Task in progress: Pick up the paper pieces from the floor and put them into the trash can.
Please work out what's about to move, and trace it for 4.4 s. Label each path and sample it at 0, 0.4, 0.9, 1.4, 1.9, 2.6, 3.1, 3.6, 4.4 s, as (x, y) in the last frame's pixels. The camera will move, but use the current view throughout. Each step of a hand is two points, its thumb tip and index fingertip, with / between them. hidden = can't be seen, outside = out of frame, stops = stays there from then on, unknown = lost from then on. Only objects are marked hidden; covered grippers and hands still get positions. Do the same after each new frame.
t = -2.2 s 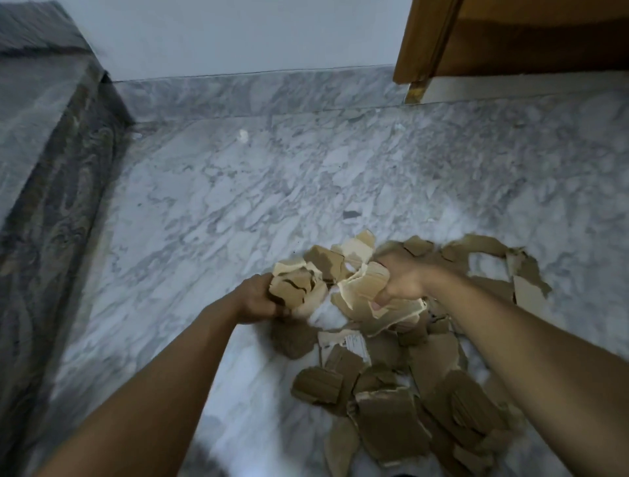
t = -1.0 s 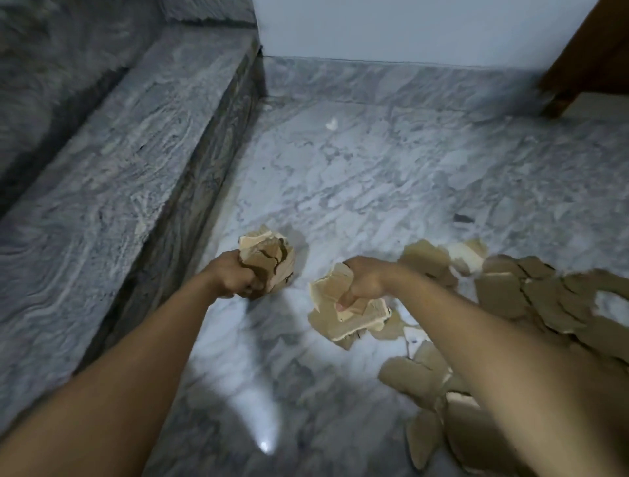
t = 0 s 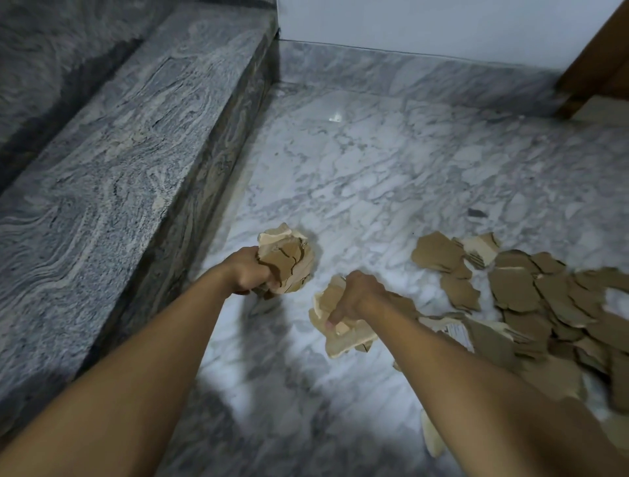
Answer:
bunch of torn cardboard pieces: (285, 260) (378, 296) (423, 324) (535, 253) hidden hidden hidden hidden hidden
bunch of torn cardboard pieces: (340, 319) (469, 279) (500, 312) (600, 305) hidden hidden hidden hidden hidden
left hand: (276, 285)/(277, 267) (356, 322)/(367, 301) (396, 330)/(404, 303) (538, 293)/(532, 254) unknown
right hand: (325, 330)/(345, 294) (450, 288)/(474, 263) (479, 310)/(512, 280) (614, 295)/(591, 293) unknown

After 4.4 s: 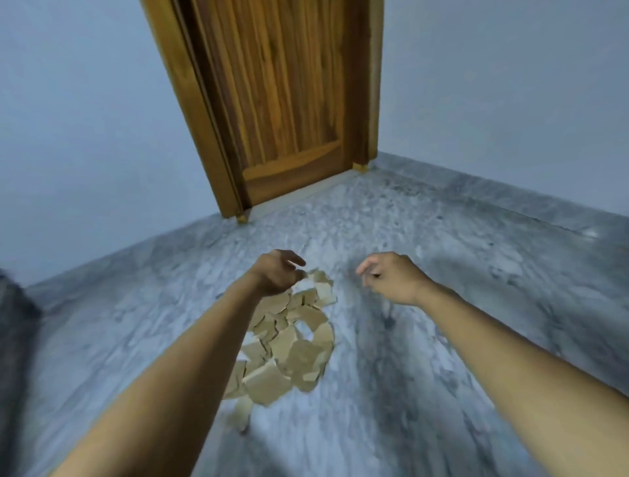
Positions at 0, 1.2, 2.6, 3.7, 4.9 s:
stack of torn cardboard pieces: hidden (228, 395) (244, 384) (232, 374) (244, 362)
stack of torn cardboard pieces: hidden (250, 393) (301, 369) (304, 369) (296, 376)
left hand: (305, 274)/(305, 268) (237, 419)/(231, 402) (261, 404)/(254, 365) (238, 386)/(223, 391) (241, 370)/(225, 363)
right hand: (364, 275)/(358, 277) (267, 398)/(252, 371) (300, 378)/(305, 358) (301, 377)/(307, 363) (295, 384)/(294, 357)

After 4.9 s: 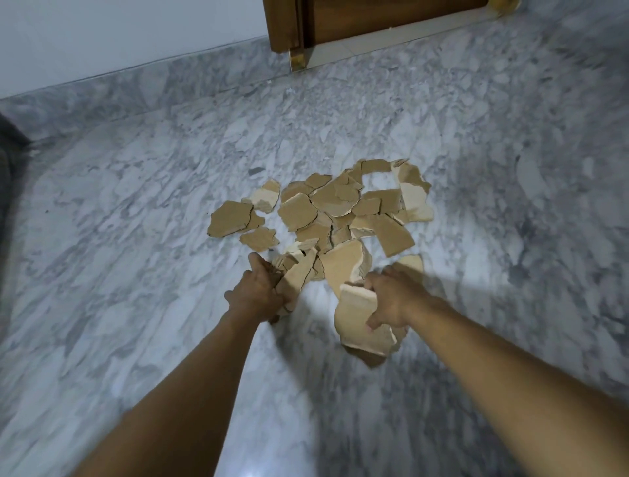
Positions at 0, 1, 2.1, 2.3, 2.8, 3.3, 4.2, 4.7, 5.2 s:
stack of torn cardboard pieces: (290, 277) (373, 338) (320, 284) (316, 284) (226, 259) (206, 214) (177, 214) (219, 186) (257, 204)
stack of torn cardboard pieces: (368, 321) (463, 264) (404, 301) (414, 310) (328, 258) (279, 240) (253, 236) (249, 250) (356, 253)
left hand: (284, 287)/(263, 272) (367, 354)/(359, 331) (302, 298)/(302, 263) (301, 299)/(296, 262) (212, 270)/(209, 265) (195, 230)/(199, 226) (180, 222)/(185, 208) (217, 196)/(221, 186) (262, 215)/(258, 204)
right hand: (366, 333)/(367, 291) (449, 271)/(460, 258) (410, 298)/(397, 274) (409, 322)/(408, 283) (308, 268)/(332, 242) (266, 251)/(280, 232) (243, 247)/(257, 232) (238, 256)/(249, 236) (348, 254)/(364, 229)

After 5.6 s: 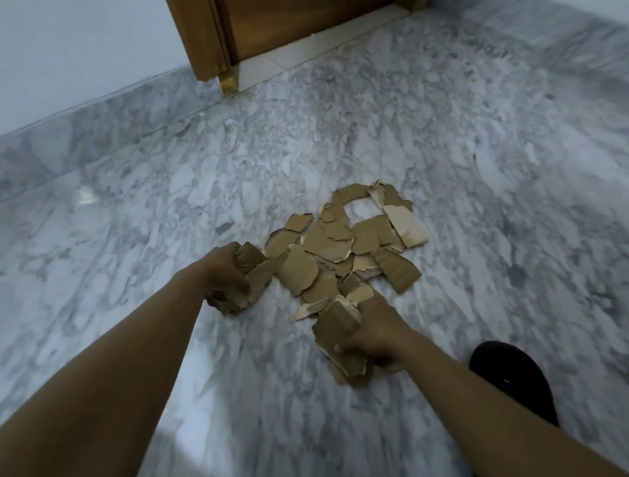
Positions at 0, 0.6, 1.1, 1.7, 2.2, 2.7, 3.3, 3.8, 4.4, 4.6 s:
stack of torn cardboard pieces: (246, 277) (254, 290) (218, 287) (269, 300) (298, 298) (342, 280) outside hidden hidden hidden
stack of torn cardboard pieces: (346, 336) (360, 325) (379, 330) (365, 339) (378, 340) (442, 291) outside hidden outside outside
left hand: (250, 295)/(245, 265) (242, 307)/(250, 274) (231, 298)/(226, 280) (278, 313)/(274, 292) (296, 308)/(290, 269) (363, 281)/(353, 265) outside unknown
right hand: (332, 350)/(349, 326) (347, 335)/(355, 311) (360, 340)/(393, 310) (345, 343)/(379, 317) (368, 350)/(387, 322) (446, 292)/(438, 278) outside unknown

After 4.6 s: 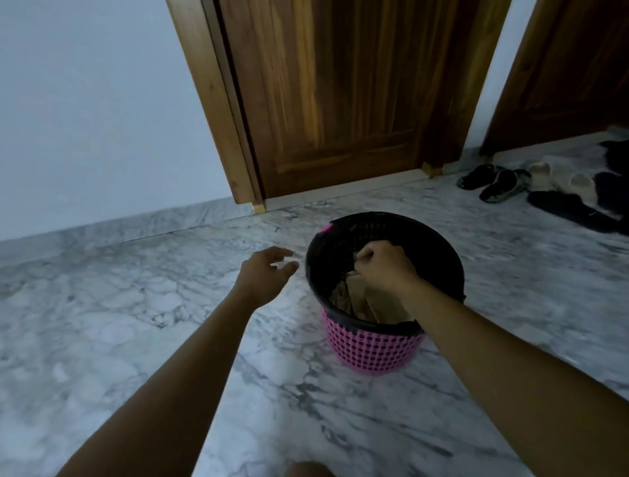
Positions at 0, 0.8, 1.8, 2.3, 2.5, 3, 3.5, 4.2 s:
right hand: (355, 261)/(357, 264) outside outside outside outside outside outside outside

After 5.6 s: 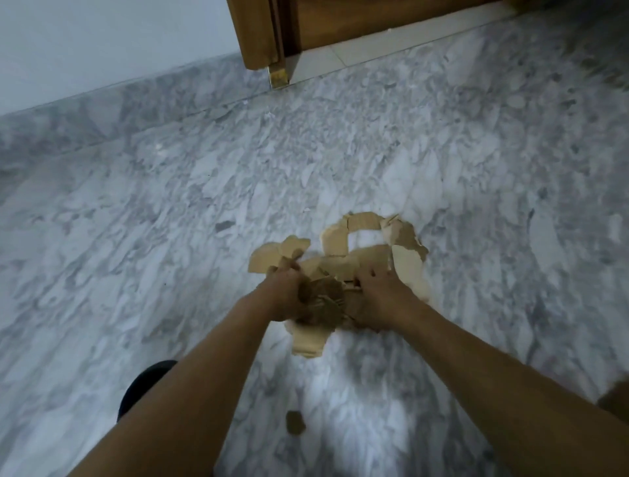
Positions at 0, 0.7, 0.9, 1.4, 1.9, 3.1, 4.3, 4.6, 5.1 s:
handful of cardboard scraps: (316, 311) (316, 305) (296, 290) (308, 450) (308, 452) (213, 347) (316, 269) (365, 281) (375, 279)
handful of cardboard scraps: (361, 303) (361, 309) (369, 300) (351, 318) (343, 315) (295, 408) (404, 285) (408, 289) (413, 295)
left hand: (312, 313)/(307, 296) (314, 315)/(301, 274) (295, 304)/(277, 272) (297, 457)/(302, 411) (298, 449)/(299, 413) (216, 362)/(193, 347) (314, 284)/(293, 273) (360, 284)/(346, 255) (366, 284)/(356, 254)
right hand: (348, 315)/(357, 278) (353, 329)/(368, 306) (372, 316)/(387, 299) (360, 332)/(351, 297) (349, 329)/(353, 295) (309, 422)/(301, 401) (394, 295)/(410, 288) (392, 294)/(412, 280) (404, 292)/(419, 286)

